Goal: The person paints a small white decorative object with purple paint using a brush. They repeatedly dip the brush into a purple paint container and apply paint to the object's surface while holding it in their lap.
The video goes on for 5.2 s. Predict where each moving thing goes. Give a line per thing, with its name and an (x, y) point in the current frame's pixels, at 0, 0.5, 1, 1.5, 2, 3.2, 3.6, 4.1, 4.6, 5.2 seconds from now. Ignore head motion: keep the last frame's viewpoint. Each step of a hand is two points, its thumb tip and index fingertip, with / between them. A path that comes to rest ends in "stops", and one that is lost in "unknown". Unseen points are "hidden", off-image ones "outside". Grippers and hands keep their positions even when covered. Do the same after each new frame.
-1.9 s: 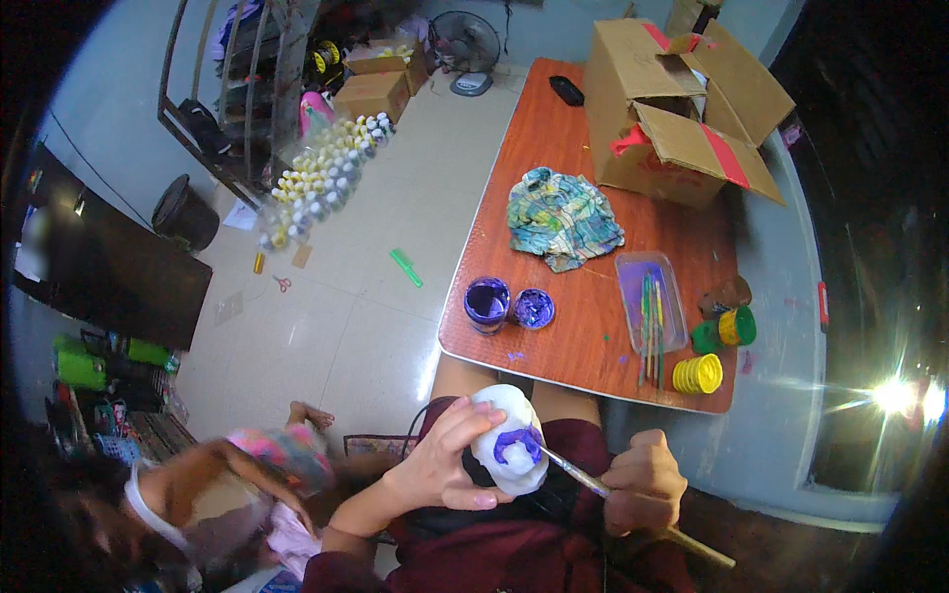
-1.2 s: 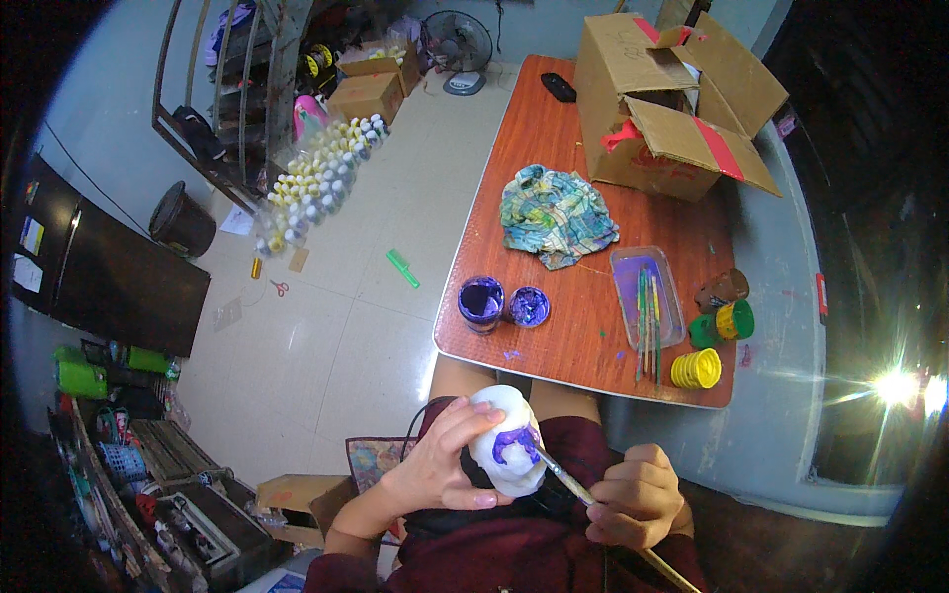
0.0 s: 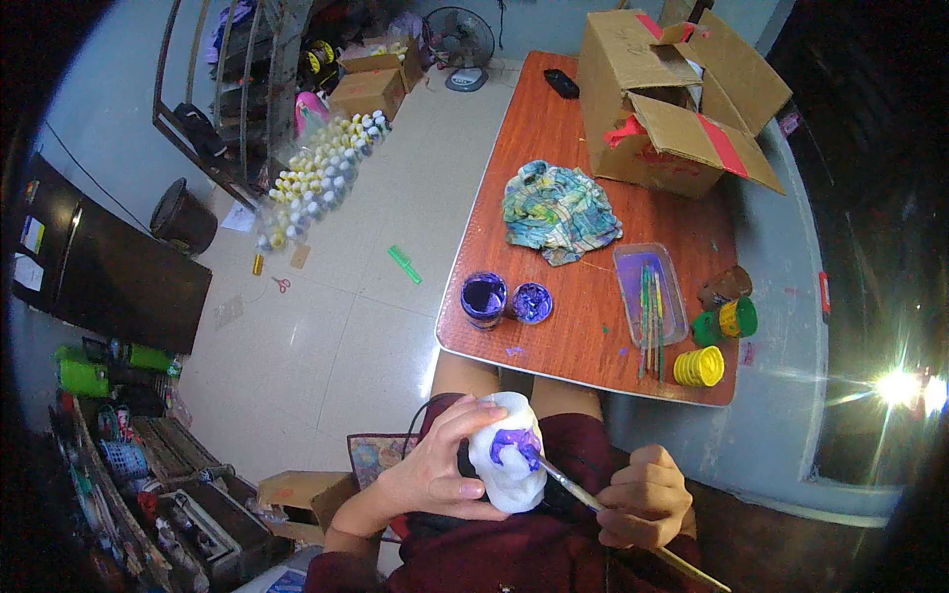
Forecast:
white candle with purple flower: hidden (508, 453) (511, 447) (511, 447) (507, 438) (516, 438) (517, 429) (510, 417) (515, 426) (522, 459)
long wooden paintbrush: (626, 523) (641, 525) (655, 521) (633, 525) (643, 518) (632, 513) (614, 523) (637, 522) (646, 546) (693, 550)
right hand: (584, 534)/(603, 520) (596, 531)/(610, 518) (601, 528)/(625, 511) (585, 531)/(600, 517) (603, 526)/(616, 512) (585, 513)/(604, 499) (563, 511)/(585, 502) (573, 502)/(600, 499) (582, 520)/(606, 525) (671, 558)/(669, 535)

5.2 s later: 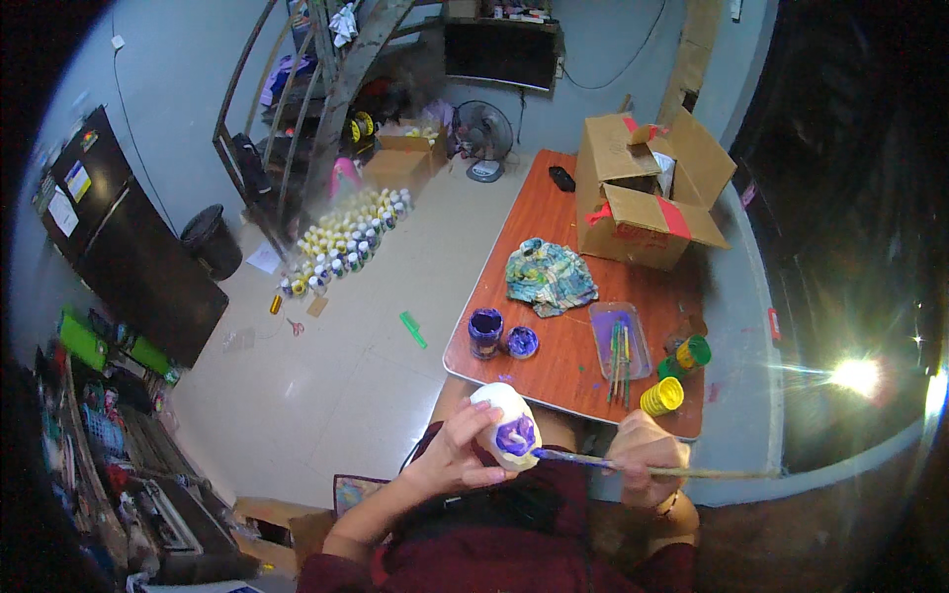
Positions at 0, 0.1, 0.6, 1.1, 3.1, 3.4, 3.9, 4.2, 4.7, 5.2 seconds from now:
white candle with purple flower: (507, 427) (512, 435) (535, 508) (529, 521) (454, 512) (483, 528) (443, 500) (419, 492) (427, 490) (433, 474)
long wooden paintbrush: (647, 470) (662, 475) (667, 520) (665, 536) (533, 462) (531, 464) (460, 429) (440, 424) (441, 422) (383, 388)
black smartphone with flashlight: (854, 387) (854, 387) (854, 387) (854, 387) (854, 387) (854, 387) (854, 387) (843, 385) (835, 380) (741, 413)
left hand: (514, 473)/(503, 467) (522, 480)/(494, 461) (524, 553)/(511, 476) (508, 568)/(498, 469) (451, 433)/(513, 472) (508, 485)/(539, 493) (421, 441)/(469, 447) (385, 460)/(425, 427) (426, 457)/(450, 449) (429, 522)/(397, 413)
right hand: (627, 472)/(624, 461) (655, 490)/(643, 465) (613, 531)/(622, 501) (605, 551)/(618, 523) (540, 457)/(531, 442) (602, 419)/(603, 406) (816, 364)/(842, 387) (824, 374)/(841, 378) (829, 388)/(850, 391) (767, 408)/(743, 381)

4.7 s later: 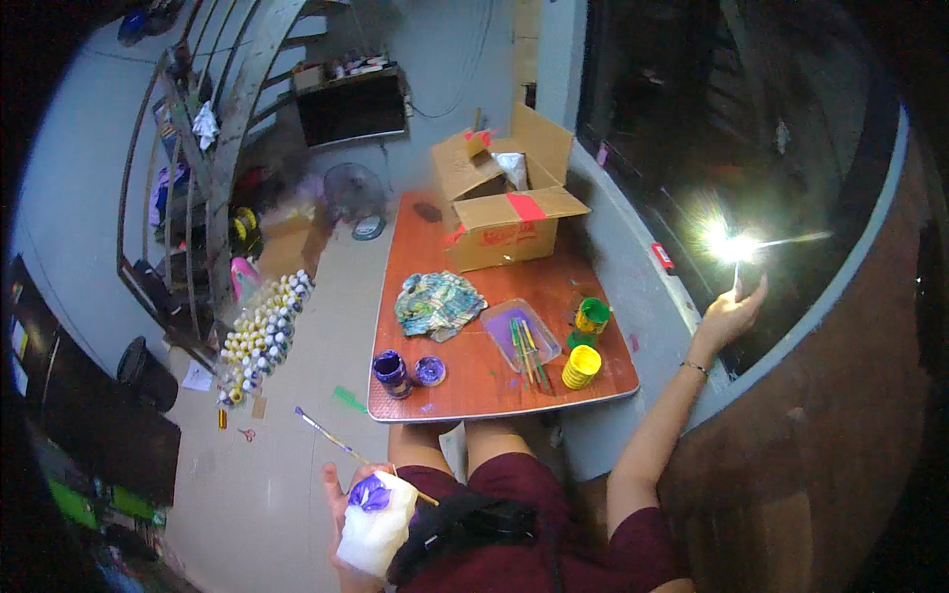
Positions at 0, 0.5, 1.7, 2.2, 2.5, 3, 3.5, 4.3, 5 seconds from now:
white candle with purple flower: (377, 522) (377, 507) (379, 491) (377, 481) (385, 473) (412, 450) (456, 443) (465, 458) (438, 440)
long wooden paintbrush: (363, 460) (307, 447) (326, 434) (325, 426) (323, 417) (341, 393) (398, 400) (458, 392) (533, 376)
black smartphone with flashlight: (740, 273) (639, 346) (624, 379) (615, 377) (616, 372) (601, 368) (553, 339) stops
left hand: (363, 493)/(381, 480) (393, 551)/(327, 464) (396, 477)/(378, 451) (378, 490)/(345, 437) (399, 521)/(327, 432) (430, 516)/(360, 417) (466, 502)/(416, 409) (462, 513)/(437, 407) (457, 493)/(426, 419)
right hand: (743, 283)/(767, 274) (679, 331)/(643, 319) (653, 378)/(639, 372) (645, 368)/(629, 365) (629, 360)/(626, 364) (638, 350)/(643, 345) (476, 427)/(467, 410) (454, 388)/(442, 381) (522, 389)/(515, 384)

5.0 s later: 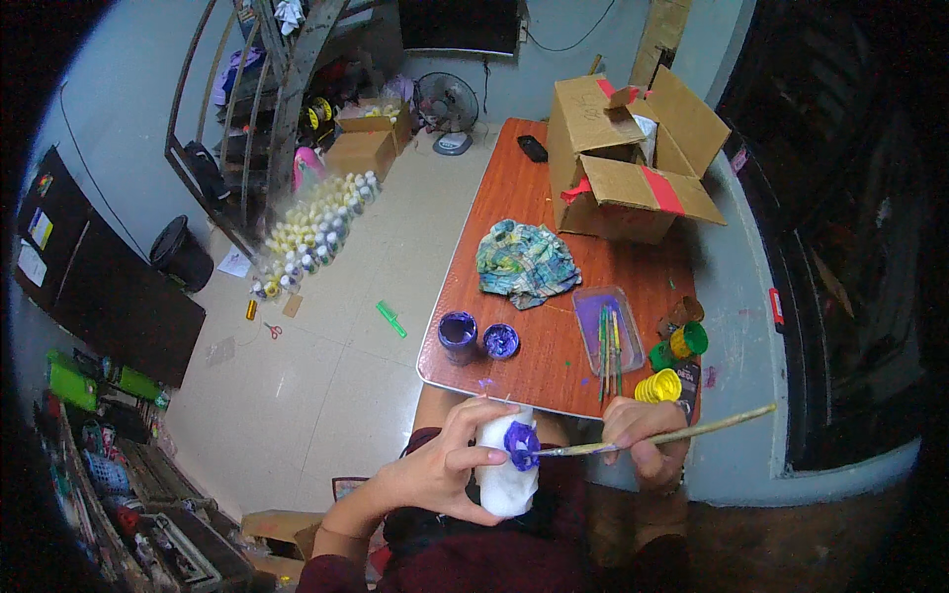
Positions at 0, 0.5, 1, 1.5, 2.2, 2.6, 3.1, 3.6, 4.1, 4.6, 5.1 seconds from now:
white candle with purple flower: (507, 464) (514, 481) (515, 489) (521, 497) (518, 489) (515, 489) (513, 487) (508, 479) (502, 470) stops
long wooden paintbrush: (649, 439) (654, 464) (662, 432) (670, 428) (655, 461) (660, 485) (657, 498) (661, 490) (661, 484) (664, 494) (673, 484)
left hand: (504, 516)/(509, 453) (504, 532)/(519, 465) (501, 542)/(514, 469) (503, 550)/(518, 477) (508, 545)/(517, 474) (507, 542)/(523, 468) (504, 540)/(517, 462) (503, 538)/(498, 472) (514, 517)/(482, 533) (516, 514)/(495, 543) (519, 510)/(509, 545)
right hand: (632, 449)/(625, 440) (609, 476)/(611, 464) (631, 450)/(625, 444) (641, 448)/(629, 443) (635, 477)/(625, 468) (624, 495)/(618, 493) (616, 508)/(613, 502) (640, 505)/(627, 498) (668, 490)/(644, 488) (641, 505)/(636, 505) (651, 496)/(640, 486)

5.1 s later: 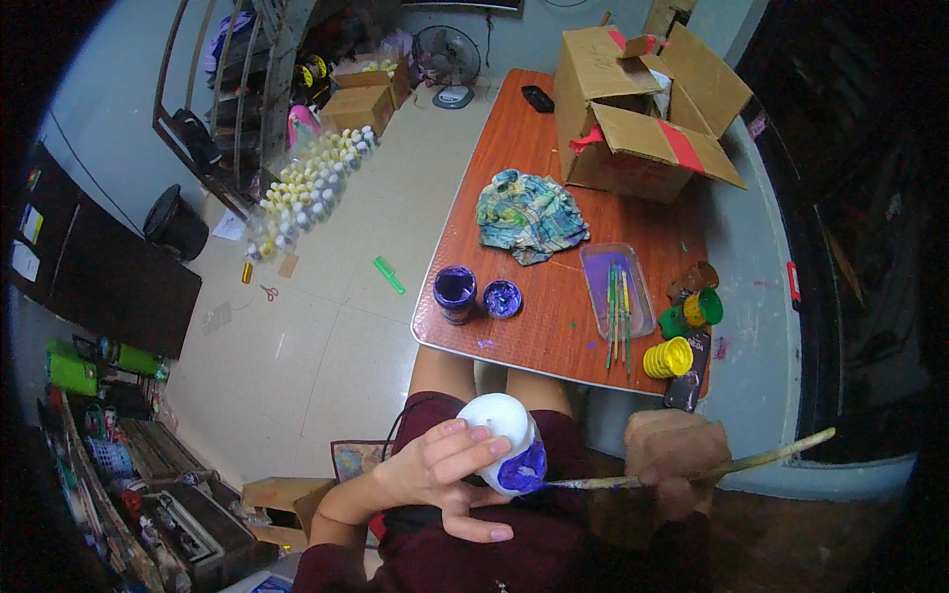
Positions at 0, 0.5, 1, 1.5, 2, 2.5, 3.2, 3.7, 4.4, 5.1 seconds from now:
white candle with purple flower: (503, 446) (506, 451) (508, 474) (510, 473) (505, 474) (501, 480) (501, 482) (498, 477) (512, 470) (514, 474)
long wooden paintbrush: (688, 474) (686, 453) (684, 435) (679, 417) (672, 427) (673, 429) (672, 413) (675, 411) (686, 427) (687, 420)
left hand: (516, 489)/(505, 535) (513, 501)/(487, 527) (503, 529)/(461, 495) (502, 534)/(464, 491) (503, 534)/(452, 484) (495, 534)/(438, 466) (504, 535)/(438, 485) (496, 537)/(444, 516) (511, 510)/(499, 552) (509, 513)/(510, 555)
right hand: (663, 488)/(651, 474) (677, 462)/(650, 456) (694, 450)/(659, 451) (685, 427)/(661, 421) (686, 437)/(657, 433) (682, 434)/(657, 437) (686, 420)/(659, 414) (696, 410)/(670, 407) (701, 440)/(680, 428) (702, 423)/(679, 420)

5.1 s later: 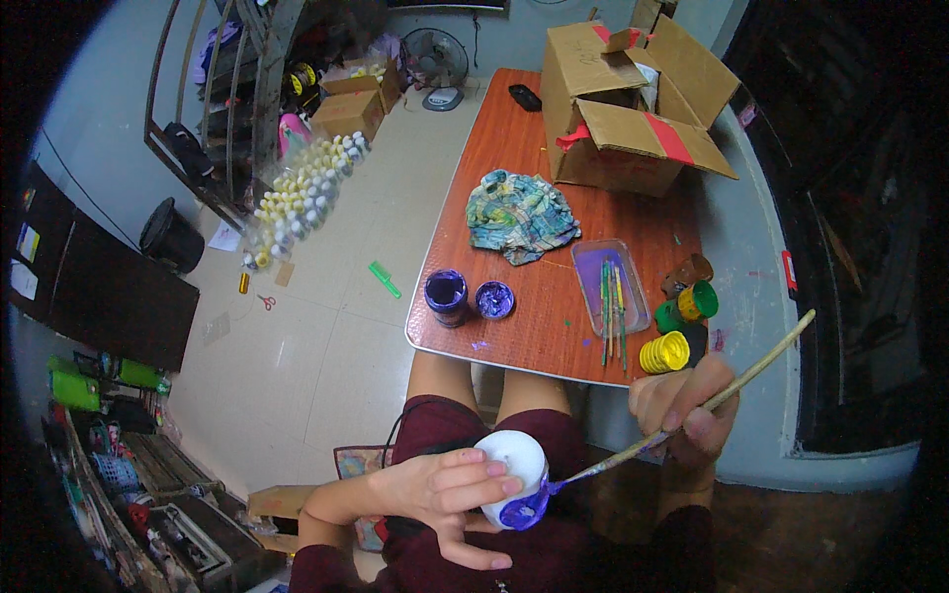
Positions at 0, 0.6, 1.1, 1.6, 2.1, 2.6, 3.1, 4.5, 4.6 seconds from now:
white candle with purple flower: (512, 477) (511, 485) (501, 506) (484, 486) (478, 484) (480, 481) (477, 478) (468, 475) (468, 476)
long wooden paintbrush: (685, 421) (673, 400) (684, 399) (667, 475) (658, 470) (662, 480) (683, 467) (670, 415) (670, 415)
left hand: (508, 516)/(508, 559) (504, 515)/(505, 571) (489, 535)/(419, 479) (432, 473)/(447, 396) (438, 508)/(431, 390) (441, 492)/(440, 386) (406, 442)/(459, 385) (449, 391)/(514, 410) (449, 393)/(514, 411)
right hand: (700, 424)/(677, 420) (686, 389)/(673, 391) (715, 381)/(697, 373) (669, 492)/(670, 463) (654, 487)/(651, 456) (644, 485)/(655, 468) (683, 481)/(677, 455) (697, 414)/(676, 399) (696, 415)/(674, 400)

